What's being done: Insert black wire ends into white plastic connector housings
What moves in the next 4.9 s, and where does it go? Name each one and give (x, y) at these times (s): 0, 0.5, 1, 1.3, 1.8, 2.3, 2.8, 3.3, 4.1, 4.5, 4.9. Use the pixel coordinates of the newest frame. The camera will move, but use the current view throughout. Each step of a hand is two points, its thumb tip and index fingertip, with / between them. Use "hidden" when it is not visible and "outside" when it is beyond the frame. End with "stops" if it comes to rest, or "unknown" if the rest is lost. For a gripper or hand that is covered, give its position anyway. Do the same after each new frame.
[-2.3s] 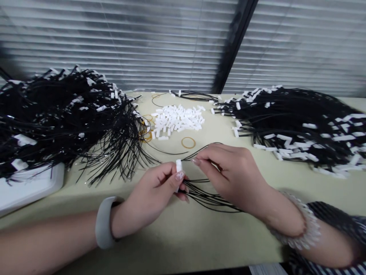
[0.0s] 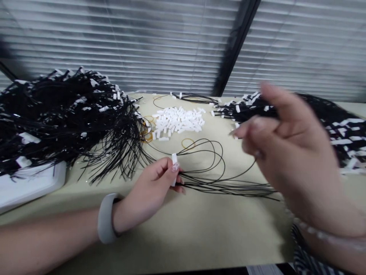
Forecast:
black wire bundle with white connector housings: (200, 177) (194, 185) (194, 188) (196, 191) (199, 180) (188, 170) (192, 165) (195, 178) (195, 182) (198, 190) (195, 191)
left hand: (181, 163)/(179, 175) (183, 168)/(183, 181) (185, 172)/(183, 187) (186, 176)/(181, 192) (181, 166)/(181, 179) (176, 159)/(178, 169) (175, 158)/(176, 169) (180, 165)/(182, 176) (182, 170)/(183, 180) (186, 174)/(185, 187) (186, 173)/(184, 187)
right hand: (249, 127)/(248, 101) (201, 159)/(206, 170) (202, 163)/(197, 167) (203, 170)/(201, 175) (219, 149)/(217, 149) (198, 175)/(201, 186) (257, 119)/(250, 104) (208, 157)/(205, 162) (210, 159)/(206, 164) (208, 162)/(203, 169) (197, 169)/(191, 174)

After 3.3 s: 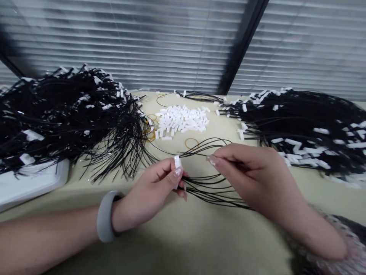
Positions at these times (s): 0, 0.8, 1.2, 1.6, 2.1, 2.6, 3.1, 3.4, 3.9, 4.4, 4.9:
black wire bundle with white connector housings: (199, 182) (199, 185) (203, 195) (199, 195) (190, 177) (204, 178) (201, 185) (200, 186) (201, 193) (203, 196) (201, 198)
left hand: (184, 167)/(185, 178) (186, 173)/(187, 183) (190, 177)/(189, 191) (190, 176)/(187, 190) (183, 165)/(183, 178) (187, 166)/(186, 180) (188, 170)/(186, 185) (189, 172)/(186, 186) (190, 178)/(187, 193) (191, 179)/(188, 194) (193, 183)/(187, 199)
right hand: (214, 160)/(211, 165) (216, 161)/(211, 167) (214, 165)/(208, 172) (201, 171)/(195, 177) (199, 185)/(208, 193) (279, 116)/(271, 104) (213, 159)/(220, 175) (215, 159)/(224, 176) (208, 167)/(205, 174) (214, 171)/(212, 177) (203, 174)/(201, 180)

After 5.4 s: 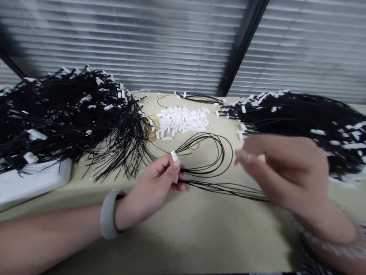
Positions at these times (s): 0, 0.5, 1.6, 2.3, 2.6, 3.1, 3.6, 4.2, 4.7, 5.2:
black wire bundle with white connector housings: (201, 171) (191, 162) (207, 157) (199, 160) (200, 159) (201, 179) (198, 183) (197, 184) (198, 190) (198, 184)
left hand: (182, 162)/(183, 172) (176, 156)/(179, 166) (176, 162)/(182, 171) (176, 156)/(178, 166) (175, 153)/(179, 163) (185, 164)/(185, 175) (185, 167)/(185, 180) (187, 168)/(183, 184) (188, 172)/(182, 188) (187, 165)/(185, 180)
right hand: (230, 158)/(241, 169) (206, 170)/(208, 174) (196, 186)/(190, 190) (227, 156)/(224, 160) (295, 115)/(287, 92) (210, 165)/(203, 169) (203, 169)/(198, 174) (200, 177)/(198, 181) (197, 180)/(196, 184) (207, 164)/(200, 165)

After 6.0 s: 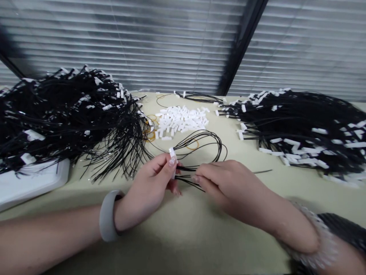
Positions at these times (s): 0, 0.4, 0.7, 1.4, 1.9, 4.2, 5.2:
black wire bundle with white connector housings: (190, 168) (193, 161) (200, 171) (194, 182) (194, 182) (197, 159) (197, 178)
left hand: (179, 159)/(179, 171) (173, 154)/(177, 164) (180, 159)/(182, 171) (185, 167)/(184, 183) (185, 167)/(183, 184) (172, 151)/(177, 160) (183, 164)/(186, 176)
right hand: (201, 179)/(203, 188) (249, 145)/(242, 140) (293, 126)/(282, 97) (200, 170)/(198, 181) (205, 171)/(198, 180) unknown

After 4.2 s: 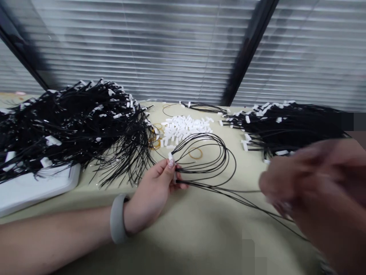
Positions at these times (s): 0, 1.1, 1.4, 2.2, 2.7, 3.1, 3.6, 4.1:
black wire bundle with white connector housings: (200, 170) (200, 188) (199, 193) (194, 182) (199, 172) (199, 173) (194, 172) (202, 173)
left hand: (176, 160)/(181, 170) (187, 174)/(189, 186) (189, 179)/(189, 195) (184, 170)/(185, 181) (175, 164)/(180, 172) (177, 165)/(182, 174) stops

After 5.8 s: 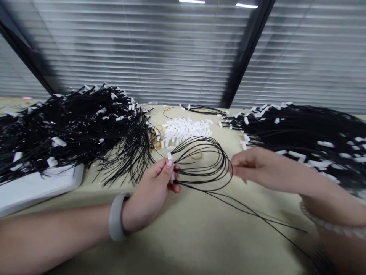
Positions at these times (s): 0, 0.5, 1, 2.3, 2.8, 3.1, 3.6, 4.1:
black wire bundle with white connector housings: (200, 171) (199, 169) (197, 168) (192, 179) (194, 184) (194, 187) (198, 200) (207, 184)
left hand: (173, 161)/(178, 170) (172, 160)/(178, 169) (172, 158)/(177, 168) (181, 166)/(184, 178) (187, 171)/(186, 185) (188, 172)/(186, 188) (191, 184)/(191, 198) (188, 173)/(189, 186)
right hand: (226, 170)/(237, 182) (213, 193)/(220, 208) (217, 173)/(216, 178) (204, 172)/(198, 180) (200, 173)/(196, 181) (201, 174)/(196, 179) (191, 171)/(187, 181) (230, 137)/(228, 151)

